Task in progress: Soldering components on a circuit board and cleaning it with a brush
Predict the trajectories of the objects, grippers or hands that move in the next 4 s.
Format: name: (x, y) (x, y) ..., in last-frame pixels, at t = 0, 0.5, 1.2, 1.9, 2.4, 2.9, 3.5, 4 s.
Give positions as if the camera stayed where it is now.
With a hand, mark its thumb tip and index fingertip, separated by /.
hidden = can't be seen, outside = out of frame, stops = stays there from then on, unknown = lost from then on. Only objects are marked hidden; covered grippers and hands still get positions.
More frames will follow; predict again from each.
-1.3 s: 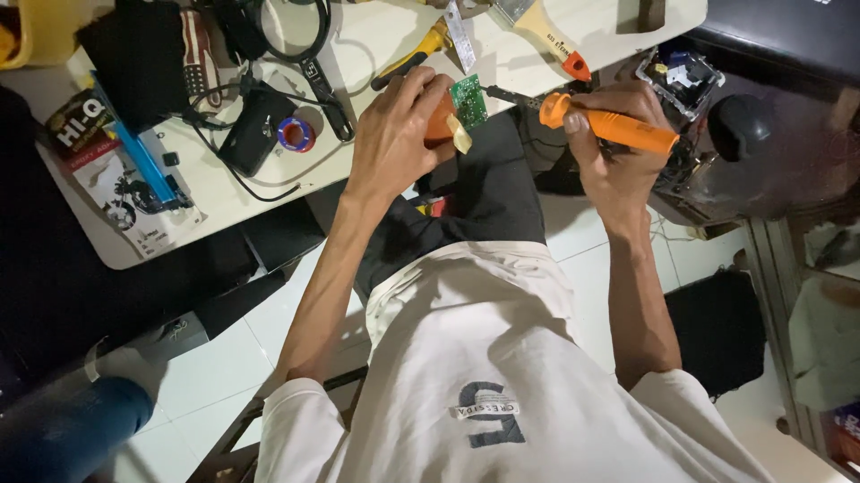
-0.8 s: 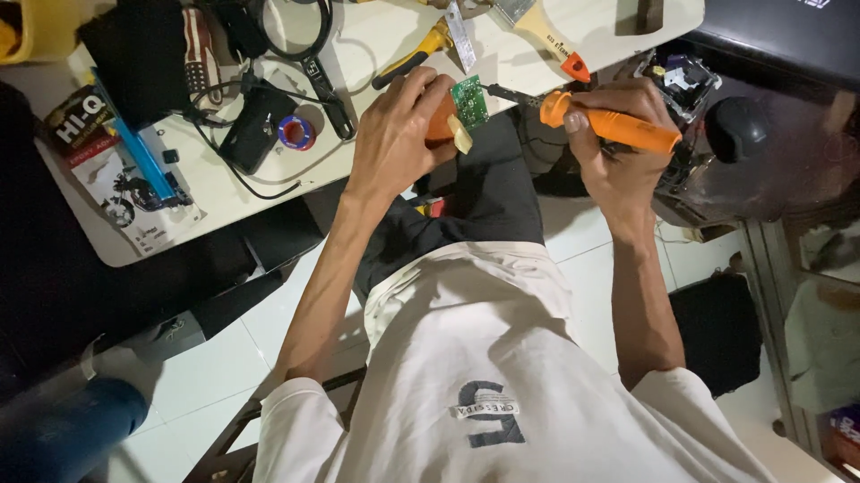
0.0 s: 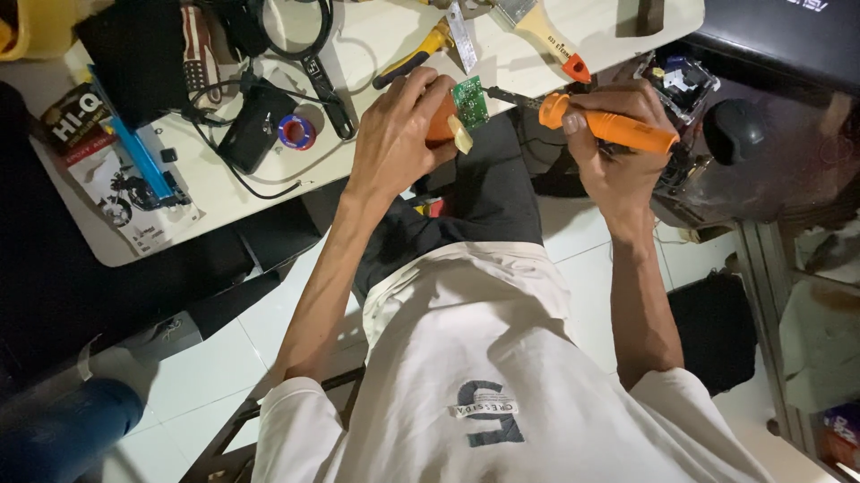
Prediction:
orange soldering iron: (591, 121) (590, 120) (582, 109) (561, 76) (557, 90) (562, 108) (556, 114) (599, 95)
left hand: (436, 138)/(445, 86) (440, 139)/(443, 85) (445, 144)/(446, 88) (447, 144)/(445, 91) (444, 144)/(443, 93) (452, 140)/(442, 85) (448, 144)/(445, 87) (455, 130)/(446, 68)
right hand: (570, 111)/(579, 102) (568, 112)/(579, 101) (554, 100)/(570, 89) (527, 81)/(548, 70) (534, 98)/(538, 73) (546, 120)/(535, 92) (542, 125)/(527, 100) (585, 100)/(590, 96)

